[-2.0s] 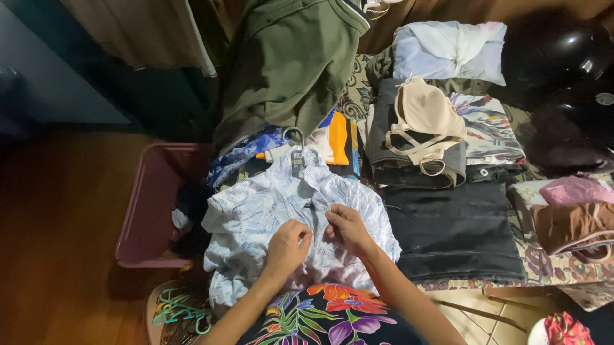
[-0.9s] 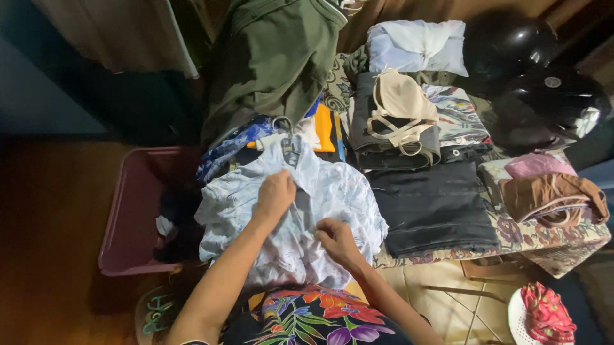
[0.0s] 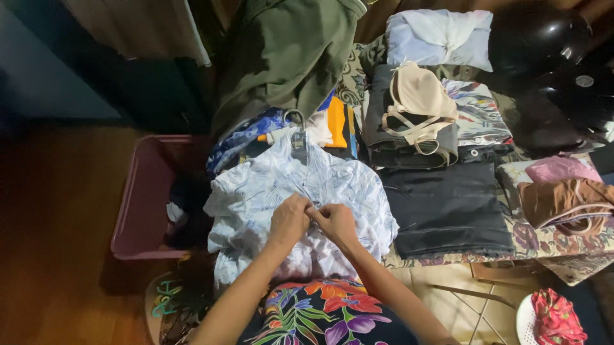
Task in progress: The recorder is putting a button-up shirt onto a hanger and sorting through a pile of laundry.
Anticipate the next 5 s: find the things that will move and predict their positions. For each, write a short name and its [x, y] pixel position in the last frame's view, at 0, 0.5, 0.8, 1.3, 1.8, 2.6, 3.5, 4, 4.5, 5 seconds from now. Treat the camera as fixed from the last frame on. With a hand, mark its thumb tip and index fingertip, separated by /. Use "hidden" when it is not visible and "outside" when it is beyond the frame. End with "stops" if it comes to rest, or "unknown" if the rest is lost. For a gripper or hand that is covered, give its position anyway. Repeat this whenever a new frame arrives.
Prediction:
light blue patterned button-up shirt on a hanger: [302, 213] [301, 213] [300, 213] [299, 213] [300, 216] [301, 219] [302, 219] [299, 221] [292, 216] [299, 192]
left hand: [309, 209]/[308, 207] [307, 223]/[302, 223] [302, 223]/[297, 223] [307, 217]/[304, 217] [306, 220]/[303, 219] [304, 221]/[302, 221] [299, 223]/[299, 221] [250, 182]/[241, 167] [214, 176]/[208, 165] [209, 98]/[195, 91]
right hand: [311, 211]/[319, 217] [314, 221]/[316, 220] [308, 223]/[317, 223] [318, 223]/[318, 221] [316, 224]/[315, 222] [309, 223]/[310, 223] [305, 228]/[306, 226] [342, 177]/[343, 174] [371, 170]/[367, 161] [404, 96]/[402, 90]

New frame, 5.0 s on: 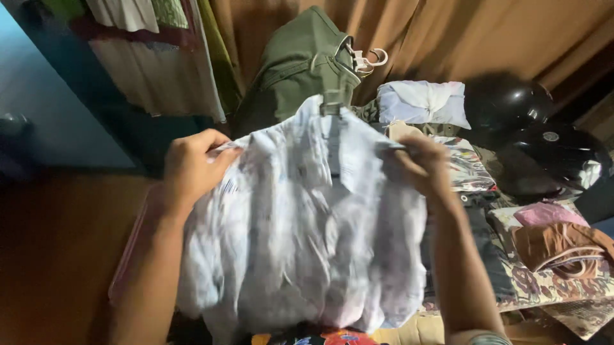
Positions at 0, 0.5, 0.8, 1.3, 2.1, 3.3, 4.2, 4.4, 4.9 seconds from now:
light blue patterned button-up shirt on a hanger: [309, 230] [301, 227] [298, 233] [298, 236] [299, 241] [308, 230] [305, 230] stops
left hand: [239, 149]/[229, 143] [250, 167]/[244, 157] [302, 235]/[301, 229] [297, 233]/[294, 232] [306, 232]/[304, 231] [308, 236]/[306, 231] [309, 239]/[306, 241] [305, 241]/[302, 243] [304, 244]/[301, 240]
right hand: [396, 151]/[395, 147] [333, 167]/[338, 156] [306, 231]/[306, 228] [304, 233]/[308, 235] [313, 232]/[311, 235] [314, 239]/[312, 240] [312, 244]/[313, 245] stops

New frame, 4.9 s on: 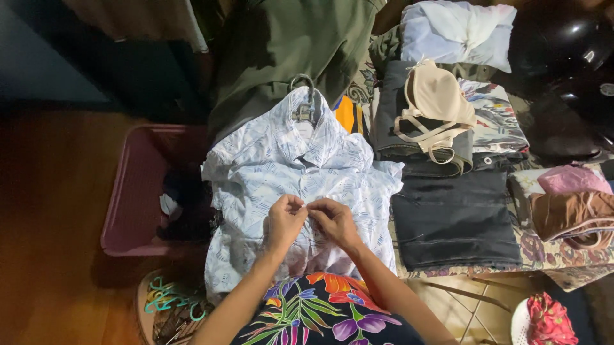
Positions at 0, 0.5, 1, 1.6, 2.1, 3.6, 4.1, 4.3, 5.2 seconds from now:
left hand: [304, 208]/[301, 203] [308, 205]/[302, 199] [308, 199]/[302, 193] [307, 226]/[305, 222] [310, 229]/[307, 228] [311, 226]/[311, 222] [307, 226]/[304, 227] [306, 229]/[304, 231] [309, 233]/[308, 236]
right hand: [313, 211]/[311, 208] [317, 207]/[310, 204] [319, 214]/[316, 198] [313, 225]/[315, 218] [314, 226]/[319, 226] [320, 231]/[318, 230] [313, 230]/[314, 231] [314, 231]/[314, 232] [319, 250]/[316, 242]

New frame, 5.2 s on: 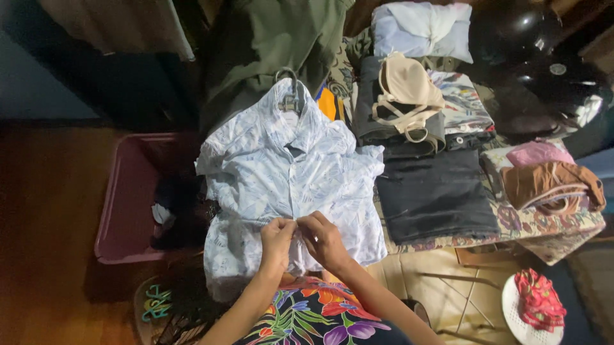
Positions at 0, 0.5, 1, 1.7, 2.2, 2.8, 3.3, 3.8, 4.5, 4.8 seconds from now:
light blue patterned button-up shirt on a hanger: [293, 190] [291, 190] [289, 196] [290, 145] [288, 156] stops
left hand: [295, 222]/[294, 225] [298, 221]/[294, 221] [296, 224]/[291, 221] [301, 200]/[298, 199] [307, 200]/[303, 199] [297, 206]/[294, 206] [291, 192]/[290, 188] [294, 186]/[293, 183] [292, 189]/[289, 186] [295, 186]/[290, 188]
right hand: [303, 231]/[299, 223] [310, 215]/[306, 215] [313, 143]/[316, 136] [336, 6]/outside [320, 72]/[327, 54] [296, 194]/[302, 190] [303, 188]/[304, 190] [302, 187]/[302, 191] [301, 192]/[297, 193] [298, 193]/[298, 191]

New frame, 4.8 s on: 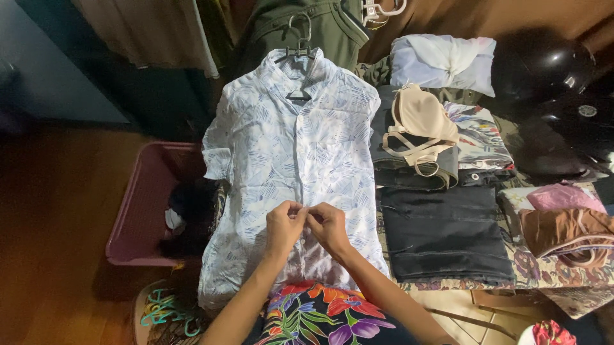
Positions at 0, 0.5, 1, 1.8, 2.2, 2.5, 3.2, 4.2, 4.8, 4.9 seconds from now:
left hand: [305, 208]/[300, 210] [299, 208]/[298, 207] [301, 211]/[295, 203] [302, 210]/[297, 201] [307, 246]/[305, 232] [307, 244]/[304, 236] [307, 239]/[318, 230] [311, 235]/[309, 233] stops
right hand: [307, 215]/[307, 213] [308, 213]/[308, 214] [308, 217]/[307, 214] [312, 211]/[309, 211] [311, 246]/[317, 239] [325, 240]/[325, 238] [322, 228]/[329, 224] [316, 244]/[319, 228] stops

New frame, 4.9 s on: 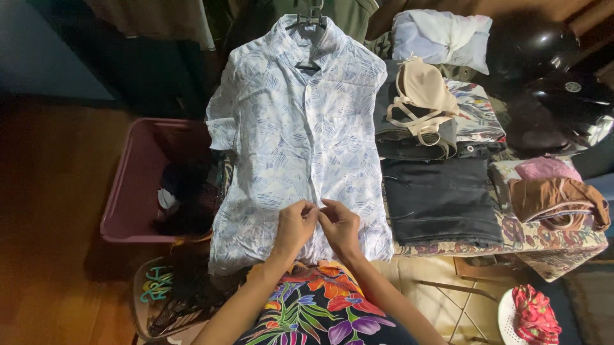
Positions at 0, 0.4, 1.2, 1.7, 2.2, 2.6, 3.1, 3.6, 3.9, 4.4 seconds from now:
left hand: [316, 208]/[314, 207] [313, 207]/[307, 208] [310, 206]/[309, 199] [308, 207]/[305, 202] [309, 230]/[307, 228] [308, 233]/[306, 229] [309, 235]/[307, 233] [303, 234]/[300, 231] [308, 229]/[307, 224] [311, 235]/[309, 231]
right hand: [319, 212]/[323, 202] [318, 213]/[319, 205] [320, 211]/[316, 211] [315, 225]/[317, 220] [311, 237]/[314, 231] [315, 233]/[312, 236] [317, 231]/[316, 224] [315, 222]/[318, 221] [322, 231]/[323, 225] [319, 236]/[315, 236]

